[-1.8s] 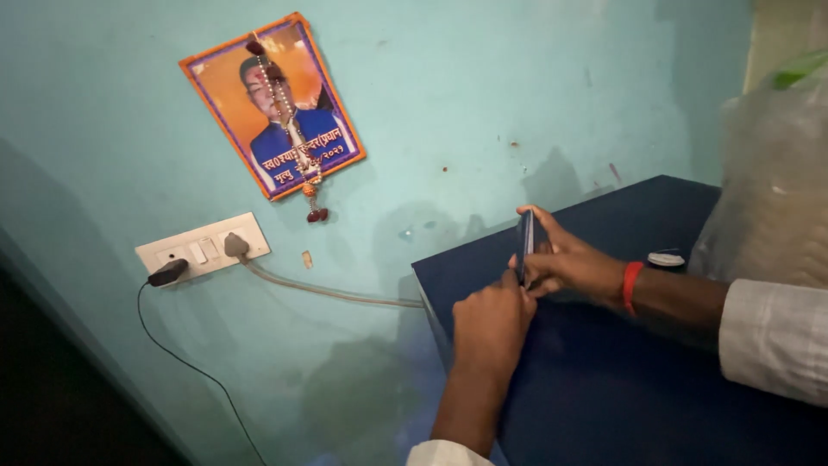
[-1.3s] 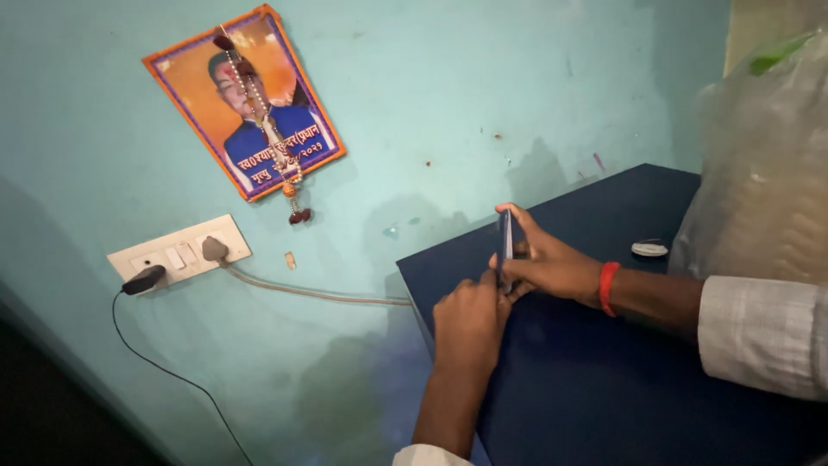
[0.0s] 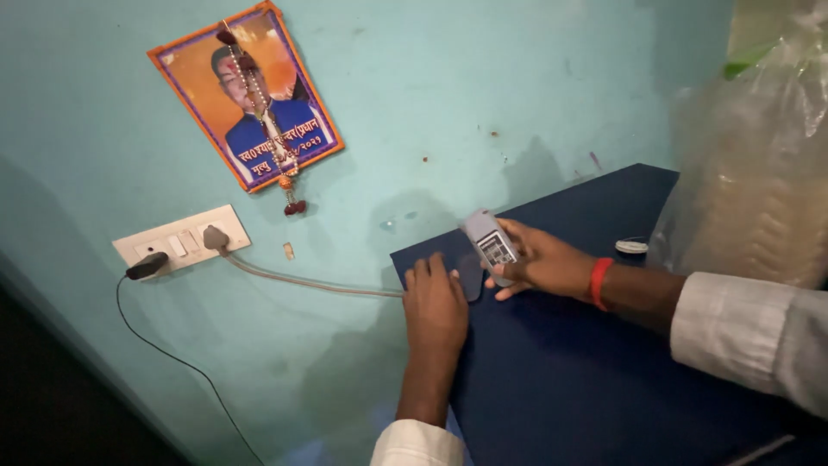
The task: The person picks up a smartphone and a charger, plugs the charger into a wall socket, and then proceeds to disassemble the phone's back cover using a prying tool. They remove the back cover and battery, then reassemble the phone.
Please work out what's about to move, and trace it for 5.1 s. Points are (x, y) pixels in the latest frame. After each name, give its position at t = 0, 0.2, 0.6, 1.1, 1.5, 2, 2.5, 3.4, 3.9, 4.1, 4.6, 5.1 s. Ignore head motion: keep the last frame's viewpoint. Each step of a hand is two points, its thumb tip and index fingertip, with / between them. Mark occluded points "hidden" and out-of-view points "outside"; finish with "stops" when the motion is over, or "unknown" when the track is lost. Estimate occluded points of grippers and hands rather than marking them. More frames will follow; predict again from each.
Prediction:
grey keypad phone: (492, 246) (491, 252) (490, 258) (492, 258) (496, 255) (497, 255) (492, 270) stops
dark blue phone back cover: (468, 276) (473, 292) (473, 292) (473, 292) (473, 292) (473, 292) (473, 292) (473, 292) (473, 292) (473, 292) (473, 292) hidden
black and white phone battery: (495, 251) (496, 256) (494, 261) (496, 262) (499, 258) (503, 258) (496, 272) (498, 271) (497, 272) stops
left hand: (454, 272)/(444, 257) (455, 256)/(449, 243) (454, 246)/(458, 244) (451, 251)/(444, 240) (463, 246)/(462, 247) (468, 251)/(460, 246) (460, 263)/(453, 251) (459, 261)/(463, 249) (458, 258)/(458, 242) (457, 260)/(461, 243) (466, 266)/(464, 243) (464, 264)/(468, 249)
right hand: (496, 268)/(486, 226) (497, 272)/(485, 236) (493, 274)/(483, 243) (496, 274)/(485, 245) (498, 271)/(485, 244) (504, 267)/(491, 240) (496, 272)/(482, 254) (499, 259)/(486, 258) (496, 258)/(482, 263) (497, 260)/(483, 266) (494, 262)/(481, 261) (491, 261)/(480, 256)

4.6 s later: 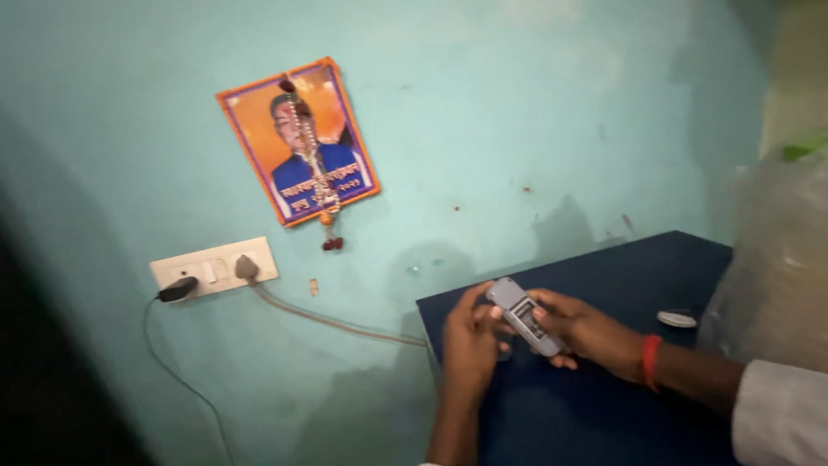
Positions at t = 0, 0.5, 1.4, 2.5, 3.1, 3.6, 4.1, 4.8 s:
grey keypad phone: (524, 316) (521, 312) (508, 316) (507, 320) (499, 313) (502, 315) (503, 316) (497, 313)
black and white phone battery: (529, 320) (526, 317) (512, 323) (511, 327) (503, 315) (508, 320) (508, 321) (500, 316)
left hand: (498, 308)/(496, 284) (496, 305)/(499, 289) (487, 292)/(490, 288) (493, 303)/(492, 300) (490, 301)/(493, 304) (491, 301)/(493, 300) (488, 309)/(491, 305) (482, 305)/(488, 307)
right hand: (529, 306)/(512, 303) (528, 305)/(513, 298) (519, 344)/(505, 301) (537, 323)/(498, 296) (528, 346)/(489, 313) (511, 331)/(490, 305) (517, 330)/(491, 306) (523, 352)/(481, 313)

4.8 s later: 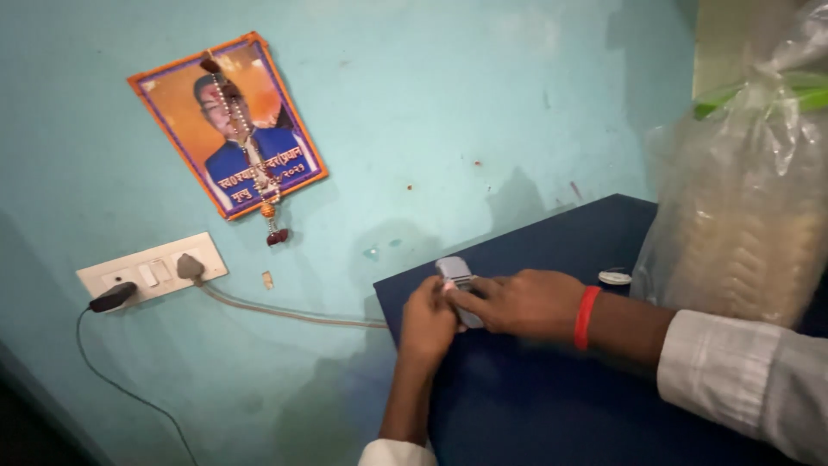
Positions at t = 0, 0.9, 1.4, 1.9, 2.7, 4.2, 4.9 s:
grey keypad phone: (462, 290) (492, 313) (492, 313) (492, 313) (492, 313) (499, 299) (472, 265)
black and white phone battery: (467, 293) (491, 257) (485, 282) (490, 278) (501, 288) (502, 271) (503, 283)
left hand: (450, 283)/(457, 285) (450, 269)/(455, 259) (467, 266)/(466, 297) (476, 285)/(479, 288) (488, 279)/(500, 297) (496, 308)/(477, 291) (471, 266)/(468, 251)
right hand: (492, 325)/(449, 292) (494, 256)/(479, 238) (484, 284)/(492, 293) (491, 257)/(495, 288) (492, 267)/(500, 287) (514, 276)/(519, 261) (522, 291)/(510, 276)

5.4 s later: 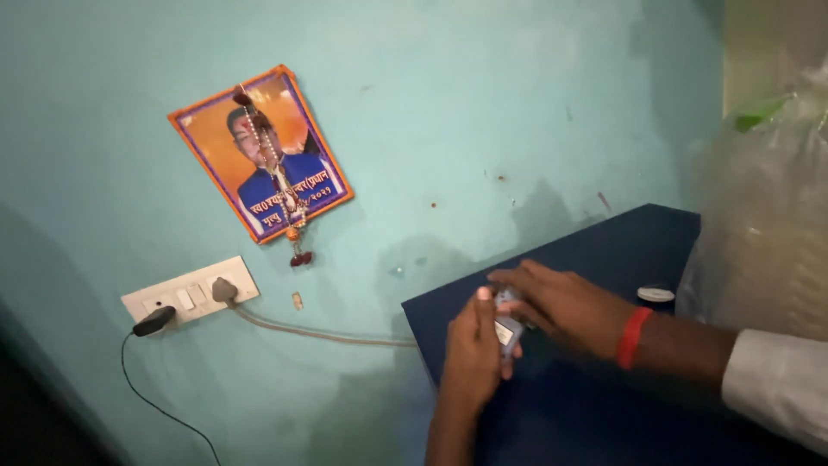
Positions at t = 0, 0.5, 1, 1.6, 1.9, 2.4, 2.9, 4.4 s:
grey keypad phone: (506, 324) (510, 319) (512, 314) (514, 323) (515, 318) (518, 306) (518, 310) (491, 314)
left hand: (483, 287)/(517, 314) (487, 292)/(515, 318) (480, 295)/(516, 325) (488, 297)/(513, 337) (489, 296)/(513, 329) (498, 312)/(506, 321) (516, 302)/(515, 314) (475, 300)/(482, 316)
right hand: (504, 307)/(490, 278) (517, 314)/(488, 272) (512, 308)/(498, 283) (516, 315)/(500, 288) (522, 314)/(501, 285) (512, 305)/(502, 282) (523, 295)/(506, 294) (536, 271)/(520, 261)

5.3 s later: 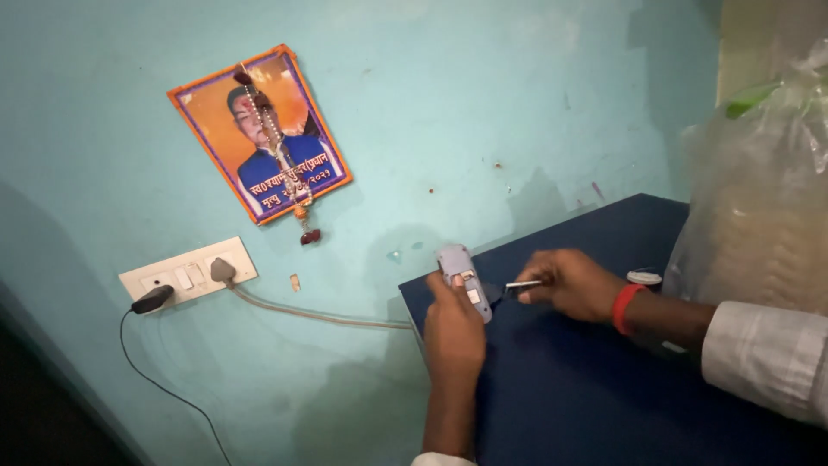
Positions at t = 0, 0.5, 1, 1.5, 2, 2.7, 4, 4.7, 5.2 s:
grey keypad phone: (464, 282) (475, 282) (477, 291) (477, 287) (476, 296) (471, 285) (474, 291) (482, 306) (478, 308)
black and white phone battery: (524, 285) (517, 288) (519, 277) (511, 281) (506, 272) (512, 286) (500, 295) stops
left hand: (459, 278)/(447, 279) (474, 285)/(435, 260) (476, 281)/(462, 272) (476, 273)/(470, 279) (476, 287)/(468, 269) (478, 283)/(469, 266) (478, 285)/(490, 275) (493, 285)/(503, 282) (493, 289)/(502, 283)
right hand: (523, 297)/(522, 290) (510, 294)/(494, 289) (519, 285)/(488, 266) (506, 290)/(495, 290) (517, 270)/(502, 279) (516, 278)/(501, 268) (514, 296)/(491, 282) (515, 298)/(484, 278) (523, 301)/(484, 283)

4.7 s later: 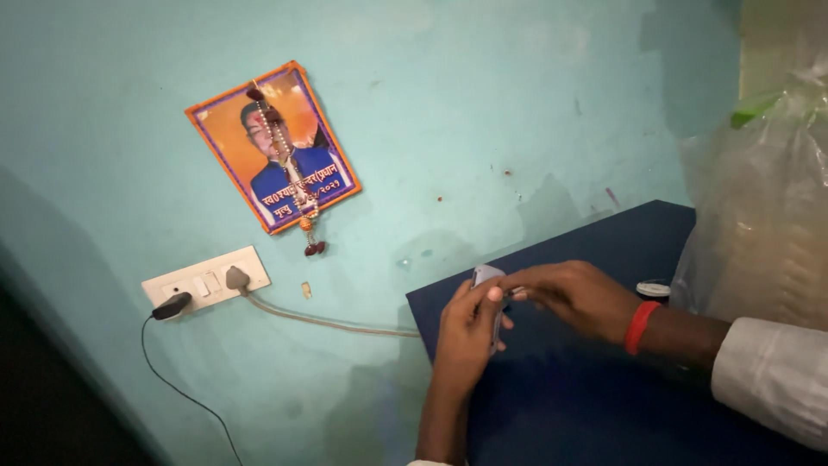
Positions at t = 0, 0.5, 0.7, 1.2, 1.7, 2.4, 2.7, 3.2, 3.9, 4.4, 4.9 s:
grey keypad phone: (490, 306) (487, 308) (489, 310) (487, 312) (485, 303) (486, 304) (484, 306) (480, 308) (471, 306) (475, 308) (477, 313)
left hand: (501, 284)/(512, 282) (502, 288)/(511, 283) (499, 293)/(507, 279) (503, 291)/(511, 287) (507, 288)/(511, 283) (509, 290)/(511, 280) (507, 294)/(507, 279) (497, 287)/(505, 284) (470, 290)/(455, 263) (469, 292)/(462, 265) (471, 297)/(462, 267)
right hand: (524, 297)/(492, 278) (531, 300)/(492, 283) (527, 292)/(495, 282) (519, 299)/(490, 288) (522, 298)/(490, 281) (522, 296)/(495, 283) (523, 295)/(496, 288) (516, 299)/(483, 284) (518, 288)/(508, 277) (521, 296)/(509, 286) (520, 303)/(509, 290)

